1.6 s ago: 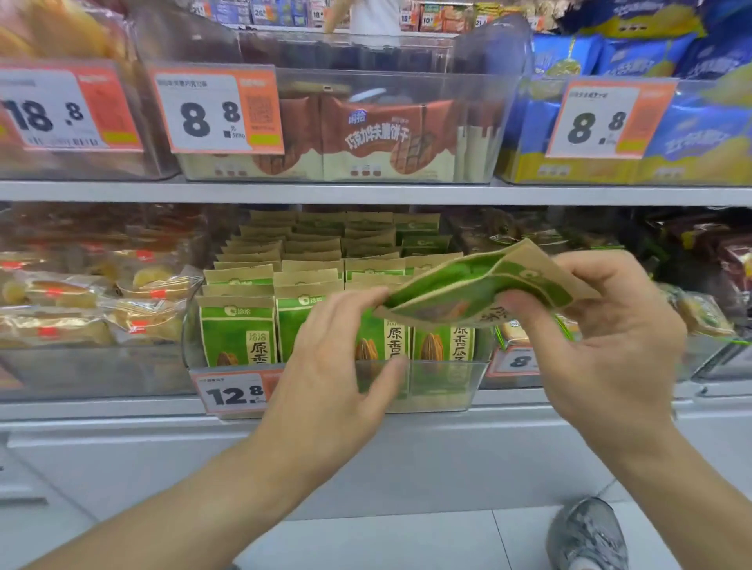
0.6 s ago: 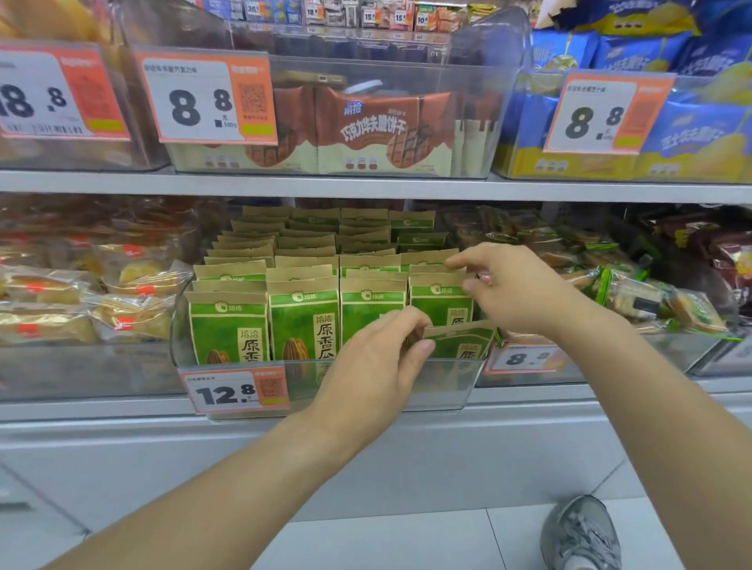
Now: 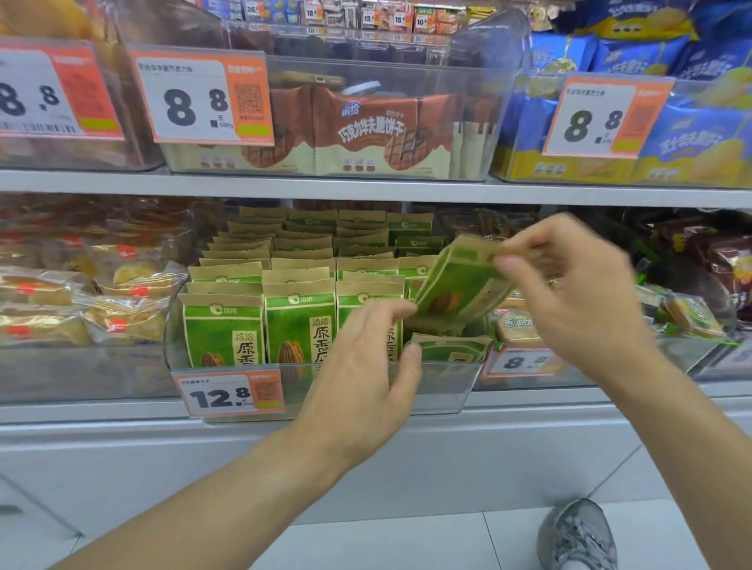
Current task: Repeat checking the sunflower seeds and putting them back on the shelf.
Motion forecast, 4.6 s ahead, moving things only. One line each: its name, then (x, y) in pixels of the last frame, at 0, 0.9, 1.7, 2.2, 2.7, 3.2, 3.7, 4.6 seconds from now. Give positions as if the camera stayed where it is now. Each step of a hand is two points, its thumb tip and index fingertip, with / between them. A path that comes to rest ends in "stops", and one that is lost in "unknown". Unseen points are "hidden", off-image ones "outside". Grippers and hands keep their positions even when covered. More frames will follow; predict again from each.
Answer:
green sunflower seed packet: (461, 286) (365, 471) (414, 480) (405, 477) (349, 479) (342, 475) (333, 552) (302, 475)
left hand: (420, 340)/(421, 302) (337, 434)/(350, 443) (383, 388)/(391, 421) (427, 501)/(389, 492) (360, 518)/(352, 556) (328, 455)/(336, 438) (362, 418)/(400, 507) (294, 377)/(368, 416)
right hand: (496, 257)/(504, 251) (394, 505)/(383, 424) (398, 415)/(380, 398) (408, 374)/(393, 402) (367, 528)/(343, 414) (375, 448)/(380, 388) (372, 436)/(367, 474) (310, 568)/(326, 407)

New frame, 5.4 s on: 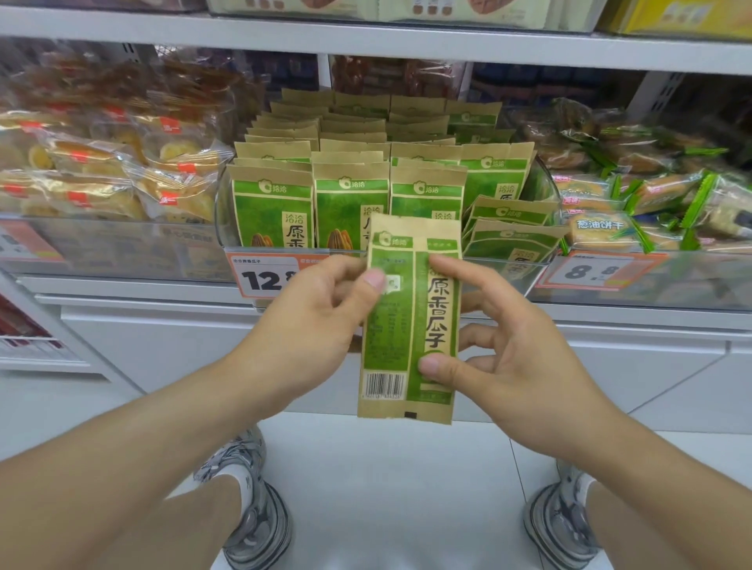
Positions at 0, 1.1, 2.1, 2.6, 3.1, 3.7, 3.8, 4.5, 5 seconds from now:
green sunflower seed packet: (410, 320) (427, 289) (720, 104) (693, 150) (697, 112) (511, 199) (507, 201) (521, 215) (521, 215)
green sunflower seed packet: (495, 174) (495, 174) (495, 174) (495, 174) (495, 174) (495, 174) (495, 174) (503, 174) (540, 160)
left hand: (378, 280)/(393, 282) (443, 285)/(481, 297) (494, 263)/(494, 205) (495, 248)/(491, 222) (509, 245)/(508, 204) (505, 234)/(491, 207) (507, 238)/(491, 192) (495, 264)/(495, 210) (531, 237)/(496, 163)
right hand: (421, 362)/(430, 258) (437, 352)/(446, 245) (726, 174)/outside (740, 178)/outside outside (534, 186)/(526, 189) (523, 188)/(518, 193) (512, 195)/(525, 189) (609, 129)/(604, 124)

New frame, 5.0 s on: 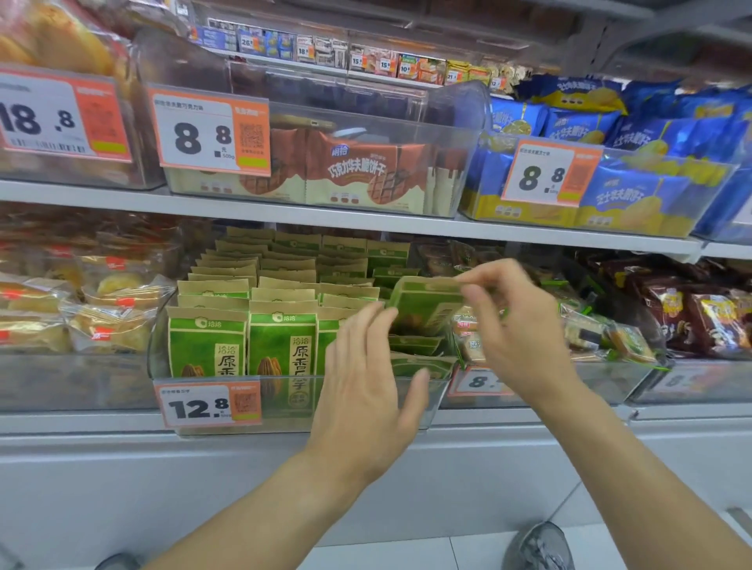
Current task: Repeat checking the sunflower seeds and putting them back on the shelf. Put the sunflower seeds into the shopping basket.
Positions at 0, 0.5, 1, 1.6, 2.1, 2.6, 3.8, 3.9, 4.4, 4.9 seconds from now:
green sunflower seed packet: (425, 306) (420, 544) outside (177, 487) hidden hidden hidden hidden hidden hidden
left hand: (425, 364)/(396, 306) (427, 389)/(443, 416) (386, 405)/(405, 437) (221, 458)/(230, 434) unknown
right hand: (469, 285)/(463, 283) (478, 451)/(481, 450) (460, 452)/(460, 454) (208, 460)/(207, 437) unknown

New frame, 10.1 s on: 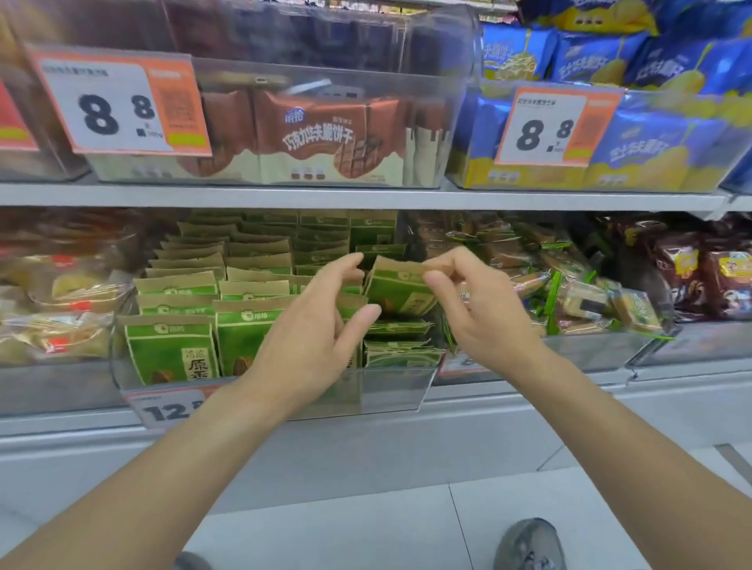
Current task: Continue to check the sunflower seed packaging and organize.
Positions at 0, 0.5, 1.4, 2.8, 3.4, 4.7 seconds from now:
green sunflower seed packet: (401, 288) (385, 341) (263, 428) (368, 505) (359, 499) (324, 482)
left hand: (376, 306)/(367, 247) (356, 325)/(359, 315) (235, 417)/(250, 398) (343, 436)/(343, 449) (361, 538)/(339, 562) (299, 438)/(300, 390)
right hand: (427, 271)/(422, 276) (437, 286)/(425, 300) (316, 511)/(289, 368) (346, 409)/(343, 443) (351, 422)/(355, 445) (348, 473)/(350, 457)

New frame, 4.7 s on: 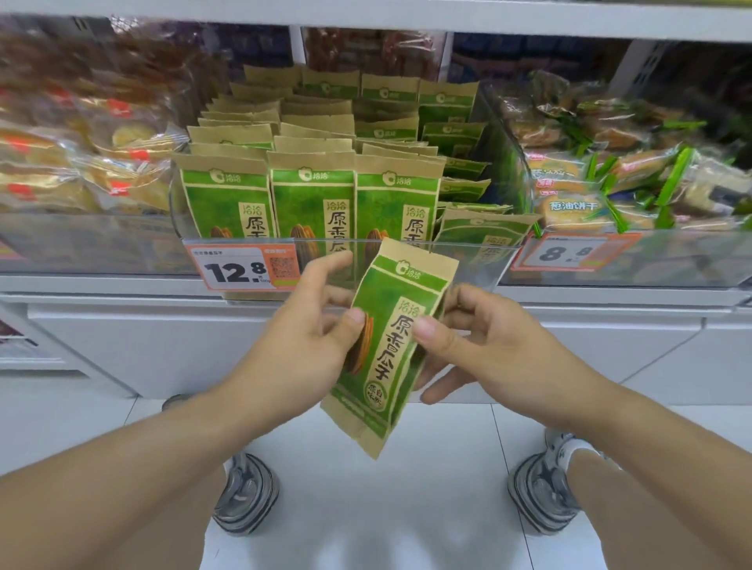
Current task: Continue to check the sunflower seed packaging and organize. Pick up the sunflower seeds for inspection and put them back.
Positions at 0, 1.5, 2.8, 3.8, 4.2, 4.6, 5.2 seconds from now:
green sunflower seed packet: (388, 346) (391, 336) (455, 290) (530, 153) (481, 175) (464, 188) (464, 188)
left hand: (362, 304)/(364, 254) (365, 254)/(437, 279) (440, 294)/(440, 259) (468, 265)/(475, 214) (477, 237)/(484, 175) (476, 252)/(491, 199) (442, 253)/(440, 197)
right hand: (420, 329)/(415, 327) (382, 435)/(396, 259) (461, 271)/(421, 268) (545, 169)/(556, 138) (520, 169)/(510, 163) (480, 170)/(468, 170) (473, 168)/(457, 153)

